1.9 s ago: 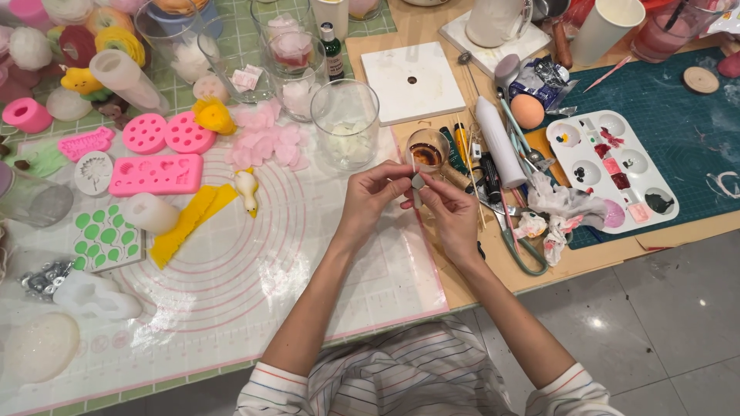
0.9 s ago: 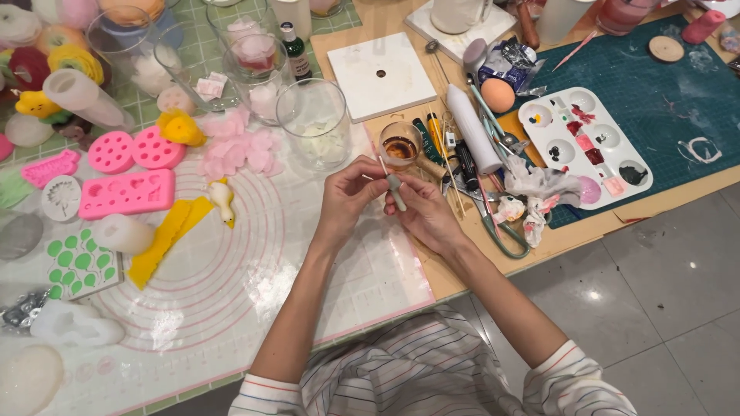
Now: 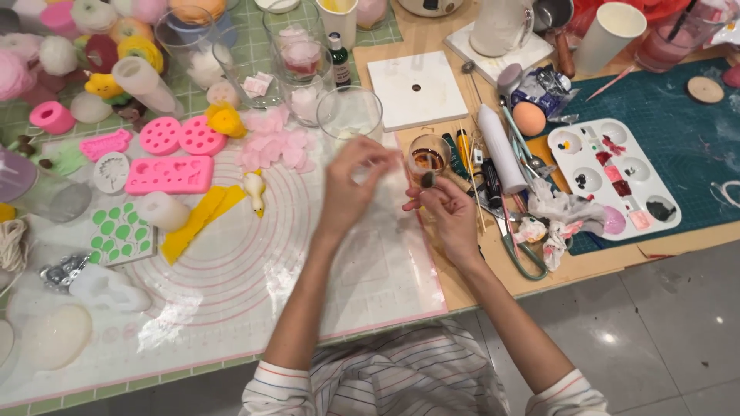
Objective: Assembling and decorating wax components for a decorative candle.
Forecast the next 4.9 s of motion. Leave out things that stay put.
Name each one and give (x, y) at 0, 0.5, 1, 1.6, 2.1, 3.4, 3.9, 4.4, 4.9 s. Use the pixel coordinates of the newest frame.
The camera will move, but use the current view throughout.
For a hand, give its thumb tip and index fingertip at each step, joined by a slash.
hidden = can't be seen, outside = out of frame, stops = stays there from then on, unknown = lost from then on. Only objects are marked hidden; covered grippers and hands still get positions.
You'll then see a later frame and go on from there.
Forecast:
dark wax flower bud on a wick: (427, 180) (424, 182) (430, 184) (428, 181) (459, 185) (468, 225) (462, 226) (458, 224) (473, 224)
thin white wax petal: hidden hidden hidden hidden (408, 156) (432, 194) (431, 197) (432, 198) (428, 189)
left hand: (390, 161)/(392, 152) (357, 133)/(357, 123) (362, 121)/(360, 117) (359, 101)/(363, 104) (398, 140)/(401, 140) (428, 196)/(431, 196) (428, 197)/(429, 198) (427, 197)/(429, 199) (415, 185)/(420, 183)
right hand: (421, 195)/(417, 177) (424, 194)/(413, 184) (430, 195)/(417, 184) (429, 194)/(415, 181) (441, 190)/(441, 175) (437, 204)/(440, 190) (435, 209)/(435, 194) (438, 206)/(437, 196) (452, 215)/(453, 211)

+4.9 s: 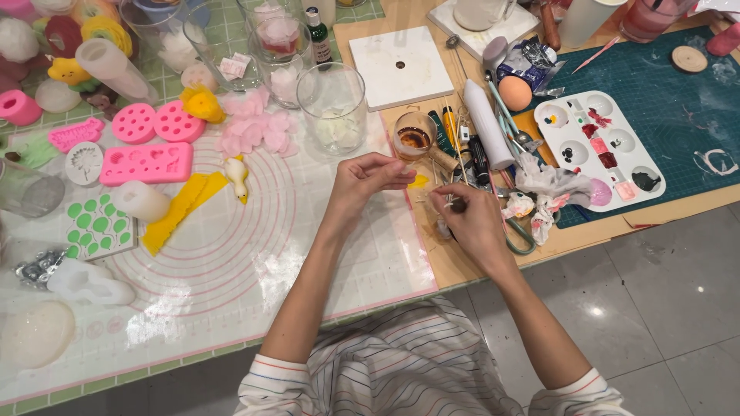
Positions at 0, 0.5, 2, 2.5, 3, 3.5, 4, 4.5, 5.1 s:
dark wax flower bud on a wick: (457, 205) (443, 194) (429, 160) (406, 168) (402, 173) (413, 164) (409, 169) (411, 169) (423, 158)
thin white wax petal: (410, 171) (406, 149) (407, 130) (400, 157) (399, 167) (415, 164) hidden hidden hidden
left hand: (397, 167)/(402, 165) (389, 143)/(398, 137) (399, 129)/(402, 122) (393, 156)/(398, 147) (388, 165)/(396, 161) (409, 179)/(409, 146) (406, 163)/(404, 158) (406, 164)/(404, 157) (407, 164)/(410, 143)
right hand: (436, 197)/(437, 192) (425, 201)/(426, 189) (438, 168)/(421, 148) (413, 175)/(403, 150) (413, 178)/(403, 162) (420, 174)/(422, 156) (413, 175)/(415, 159) (415, 173)/(418, 159) (426, 167)/(424, 152)

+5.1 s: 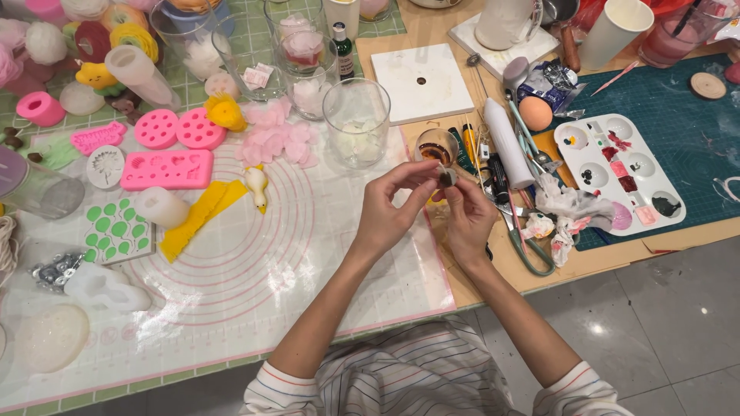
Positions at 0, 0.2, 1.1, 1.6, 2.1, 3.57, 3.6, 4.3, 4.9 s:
dark wax flower bud on a wick: (446, 178) (444, 182) (441, 183) (446, 179) (439, 189) (490, 165) (490, 165) (459, 178) (450, 188)
thin white wax petal: hidden hidden hidden hidden hidden hidden hidden (440, 145) (453, 177)
left hand: (432, 185)/(436, 163) (429, 182)/(441, 162) (407, 169)/(415, 152) (365, 126)/(367, 122) (370, 127)/(367, 113) (429, 148)/(433, 146) (428, 148)/(432, 146) (436, 139)/(436, 134) (444, 173)/(445, 167)
right hand: (447, 187)/(446, 172) (446, 191)/(441, 178) (444, 192)/(430, 187) (448, 189)/(435, 188) (437, 200)/(433, 193) (488, 179)/(477, 172) (488, 179)/(477, 172) (459, 190)/(459, 176) (447, 199)/(452, 171)

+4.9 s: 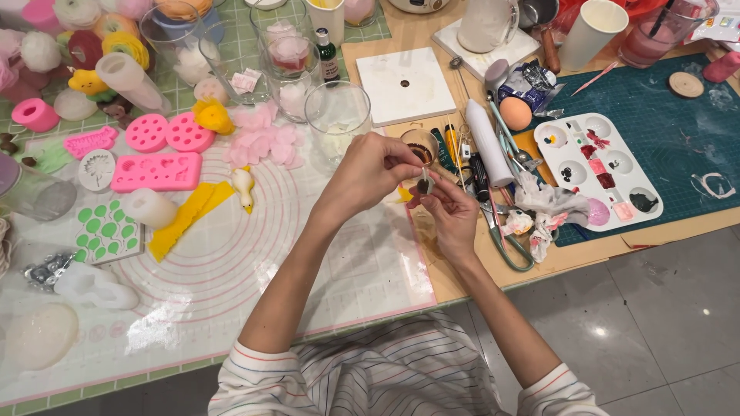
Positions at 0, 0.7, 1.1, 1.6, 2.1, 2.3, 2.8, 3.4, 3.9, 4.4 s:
left hand: (415, 170)/(417, 164) (417, 182)/(422, 177) (420, 186)/(427, 173) (436, 193)/(429, 174) (422, 180)/(420, 177) (422, 179)/(420, 178) (421, 179)/(428, 164) (354, 137)/(360, 123) (345, 121)/(348, 115) (361, 138)/(352, 111)

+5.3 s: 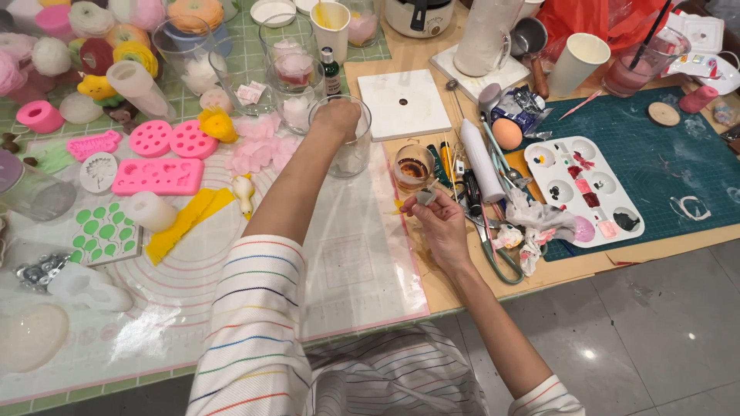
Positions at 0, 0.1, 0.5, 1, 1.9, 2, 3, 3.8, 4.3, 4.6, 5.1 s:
dark wax flower bud on a wick: (424, 198) (425, 197) (426, 194) (426, 185) (446, 179) (447, 179) (462, 177) (446, 190) (438, 195) (438, 198) (433, 201)
thin white wax petal: hidden hidden hidden hidden (398, 161) (400, 164) hidden (430, 159) (441, 186) (441, 193) (435, 199)
left hand: (352, 144)/(349, 120) (349, 138)/(349, 121) (342, 130)/(347, 125) (350, 128)/(358, 117) (399, 149)/(400, 150) (400, 152)/(402, 152) (418, 156)/(420, 155) (424, 153)/(428, 150) (431, 177)/(437, 175) (431, 183)/(437, 181) (427, 189)/(437, 186)
right hand: (415, 207)/(415, 200) (416, 207)/(416, 200) (419, 205)/(416, 196) (421, 200)/(419, 176) (441, 191)/(440, 172) (442, 191)/(440, 173) (457, 188)/(454, 178) (441, 197)/(444, 179) (433, 206)/(435, 183) (432, 206)/(431, 187) (427, 208)/(424, 196)

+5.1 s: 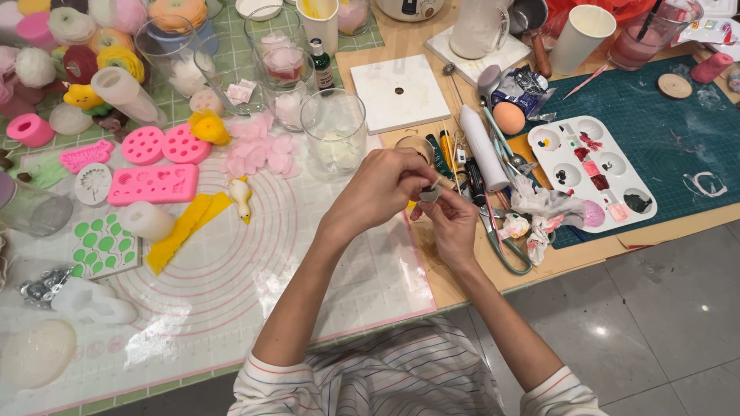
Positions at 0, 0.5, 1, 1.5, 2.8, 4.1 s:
dark wax flower bud on a wick: (429, 194) (429, 193) (432, 186) (426, 189) (438, 180) (432, 176)
left hand: (421, 183)/(431, 178) (413, 188)/(434, 175) (427, 185)/(427, 179) (421, 185)/(420, 180) (333, 113)/(339, 109) (366, 102)/(365, 98)
right hand: (423, 200)/(419, 188) (427, 198)/(428, 183) (425, 195)/(430, 181) (424, 195)/(428, 184) (433, 188)/(431, 182) (426, 190)/(429, 170)

